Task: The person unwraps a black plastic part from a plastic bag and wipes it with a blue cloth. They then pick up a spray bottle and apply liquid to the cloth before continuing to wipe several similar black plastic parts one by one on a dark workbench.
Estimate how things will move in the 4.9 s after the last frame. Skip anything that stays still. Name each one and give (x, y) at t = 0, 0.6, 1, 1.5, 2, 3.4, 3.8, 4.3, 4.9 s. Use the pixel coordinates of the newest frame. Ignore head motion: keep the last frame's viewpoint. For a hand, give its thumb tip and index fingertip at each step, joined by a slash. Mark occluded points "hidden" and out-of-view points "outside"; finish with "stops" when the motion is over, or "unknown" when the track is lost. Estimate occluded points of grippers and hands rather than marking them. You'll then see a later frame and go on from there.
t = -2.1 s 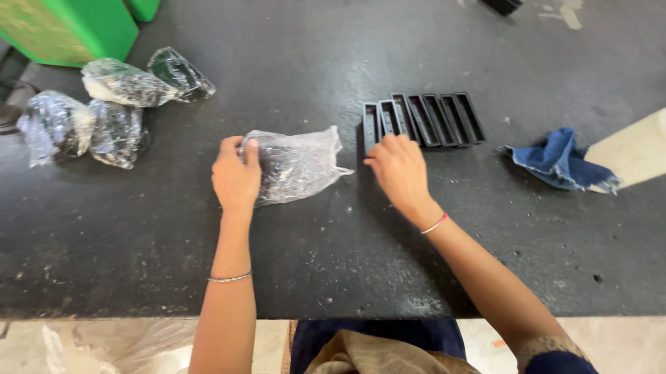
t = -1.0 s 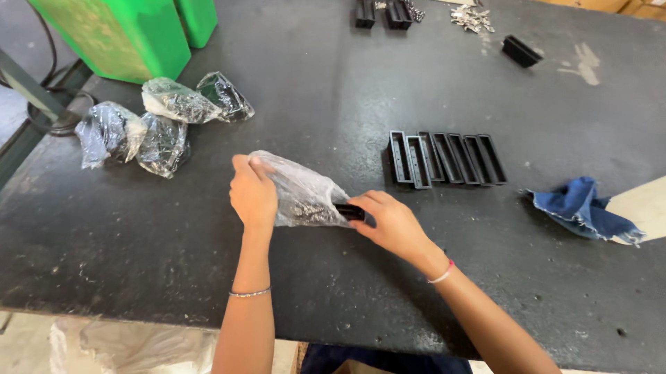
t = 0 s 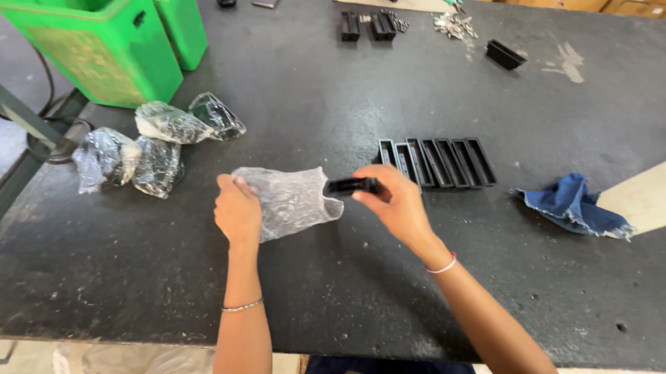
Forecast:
clear plastic bag: (288, 201) (277, 199) (272, 199) (302, 215) (398, 266) hidden hidden hidden hidden
black rectangular plastic part: (356, 187) (360, 217) (355, 210) (357, 174) (357, 174) (357, 174) (357, 174) (357, 174) (283, 140)
left hand: (240, 178)/(237, 184) (225, 178)/(224, 185) (219, 178)/(220, 185) (279, 177)/(274, 182) (370, 254)/(375, 250) (469, 300)/(475, 296) (472, 312)/(480, 301) (387, 204)/(378, 178) (269, 162)/(265, 158)
right hand: (359, 197)/(359, 177) (412, 240)/(392, 228) (365, 253)/(358, 237) (311, 255)/(336, 185) (426, 253)/(415, 242) outside outside (655, 319)/(663, 316) (622, 275)/(619, 265)

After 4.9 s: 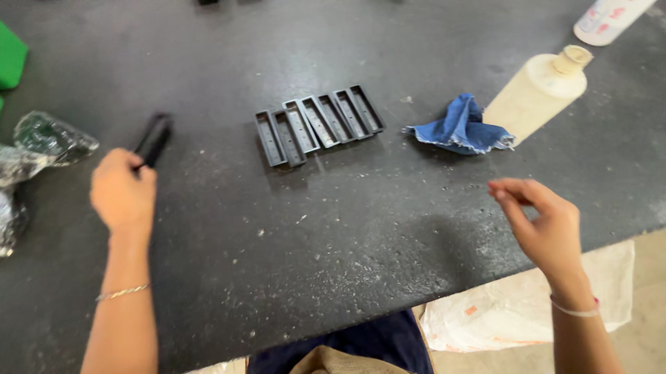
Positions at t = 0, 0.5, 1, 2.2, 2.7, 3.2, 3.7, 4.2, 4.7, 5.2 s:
black rectangular plastic part: (153, 142) (123, 150) stops
black rectangular plastic part: (270, 138) (270, 138) (270, 138) (270, 138) (270, 138) (270, 138) (263, 144) (255, 150) (257, 150) (199, 142)
blue denim cloth: (460, 128) (454, 127) (438, 120) (331, 144) (320, 185) (557, 62) (560, 41) (649, 35) (550, 122) (570, 31)
translucent white plastic bottle: (535, 98) (535, 98) (535, 98) (535, 98) (535, 98) (535, 98) (523, 99) (561, 44) (610, 56) (532, 90)
left hand: (144, 171)/(137, 169) (206, 168)/(191, 151) (348, 177)/(338, 154) (283, 159)/(270, 139) (294, 177)/(320, 170) (279, 171)/(262, 149) (277, 172)/(254, 165) (260, 168)/(240, 168) (264, 166)/(241, 152) (185, 159)/(165, 156)
right hand: (498, 190)/(494, 181) (423, 136)/(452, 110) (464, 135)/(456, 124) (357, 139)/(349, 137) (316, 206)/(318, 172) (565, 79)/(578, 60) (546, 48)/(563, 42) outside (581, 102)/(566, 100) (570, 24)/(590, 30)

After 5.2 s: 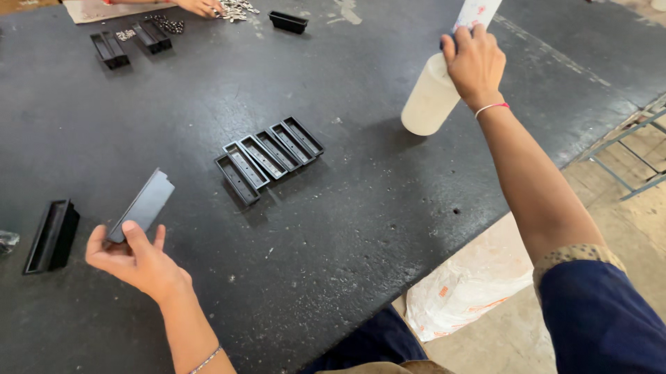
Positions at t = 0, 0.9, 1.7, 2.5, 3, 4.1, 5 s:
black rectangular plastic part: (143, 206) (223, 219) (232, 221) (203, 218) (224, 224) (217, 218) (223, 223)
blue denim cloth: (445, 45) (270, 173) (200, 181) (225, 288) (199, 189) (202, 171) (191, 192)
translucent white plastic bottle: (433, 93) (379, 128) stops
left hand: (131, 226)/(107, 230) (193, 198)/(216, 193) (202, 196)/(211, 180) (166, 204)/(181, 183) (190, 198)/(204, 178) (182, 203)/(192, 187) (189, 200)/(196, 185)
right hand: (444, 40)/(459, 42) (277, 147)/(249, 161) (225, 190)/(199, 181) (259, 278)/(226, 285) (223, 194)/(198, 188) (202, 175)/(205, 162) (211, 199)/(190, 192)

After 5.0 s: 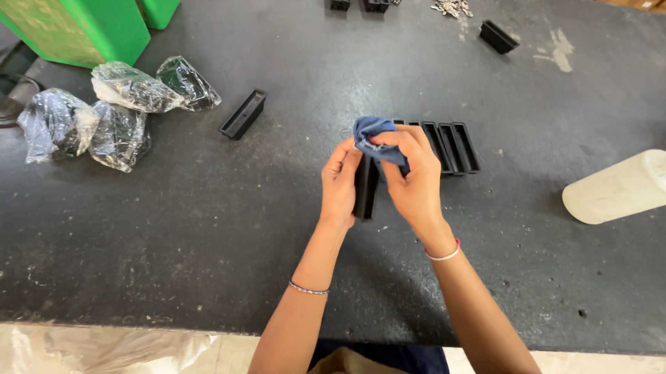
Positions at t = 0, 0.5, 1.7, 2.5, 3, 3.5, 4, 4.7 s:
black rectangular plastic part: (366, 181) (344, 165) (344, 163) (353, 169) (348, 168) (348, 167) (347, 158) (359, 168)
blue denim cloth: (378, 141) (384, 172) (334, 195) (416, 168) (360, 199) (358, 196) (394, 244) (367, 131)
left hand: (356, 146)/(367, 137) (326, 133)/(342, 122) (329, 140)/(343, 130) (344, 145)/(363, 132) (335, 141)/(350, 120) (333, 140)/(349, 118) (327, 145)/(330, 129) (337, 140)/(350, 123)
right hand: (385, 157)/(380, 141) (403, 187)/(390, 171) (359, 209)/(335, 194) (418, 170)/(426, 146) (361, 215)/(362, 191) (361, 219)/(360, 193) (395, 243)/(393, 229) (366, 144)/(375, 121)

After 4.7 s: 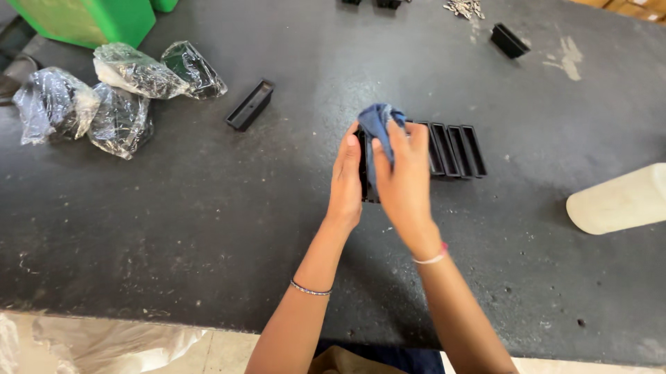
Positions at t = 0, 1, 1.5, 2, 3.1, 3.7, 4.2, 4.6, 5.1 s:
black rectangular plastic part: (367, 166) (360, 167) (363, 170) (370, 180) (343, 163) (354, 170) (354, 165) (326, 141) (346, 71)
blue denim cloth: (380, 130) (404, 135) (361, 206) (389, 127) (385, 181) (531, 174) stops
left hand: (347, 137)/(361, 120) (347, 140)/(373, 149) (353, 139)/(371, 152) (359, 146)/(377, 150) (317, 141)/(342, 151) (340, 139)/(375, 148) (336, 144)/(346, 146) (318, 156)/(293, 144) (358, 102)/(327, 71)
right hand: (377, 142)/(388, 119) (406, 150)/(413, 128) (385, 227)/(364, 211) (388, 147)/(394, 122) (386, 198)/(397, 174) (525, 180)/(543, 174) (530, 177)/(552, 173) (535, 174)/(551, 175) (531, 173)/(547, 172)

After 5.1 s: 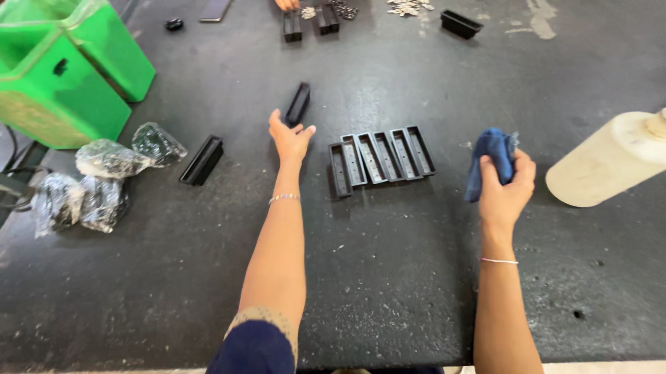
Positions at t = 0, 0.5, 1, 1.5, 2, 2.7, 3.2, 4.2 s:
black rectangular plastic part: (298, 104) (313, 60) stops
black rectangular plastic part: (340, 169) (340, 169) (310, 170) (343, 186) (336, 180) (329, 175) (307, 177) (338, 189)
blue denim cloth: (491, 160) (489, 159) (460, 166) (401, 179) (320, 205) (315, 224) (332, 204) (328, 151)
left hand: (312, 129)/(277, 110) (324, 150)/(317, 158) (298, 163)/(305, 169) (336, 158)/(348, 149) (328, 160)/(335, 149) (317, 154)/(327, 143) (287, 156)/(297, 141) (322, 154)/(335, 142)
right hand: (486, 158)/(504, 153) (483, 157)/(499, 153) (470, 160)/(464, 155) (400, 168)/(406, 150) (335, 210)/(316, 195) (326, 236)/(309, 217) (336, 209)/(338, 188) (336, 163)/(329, 144)

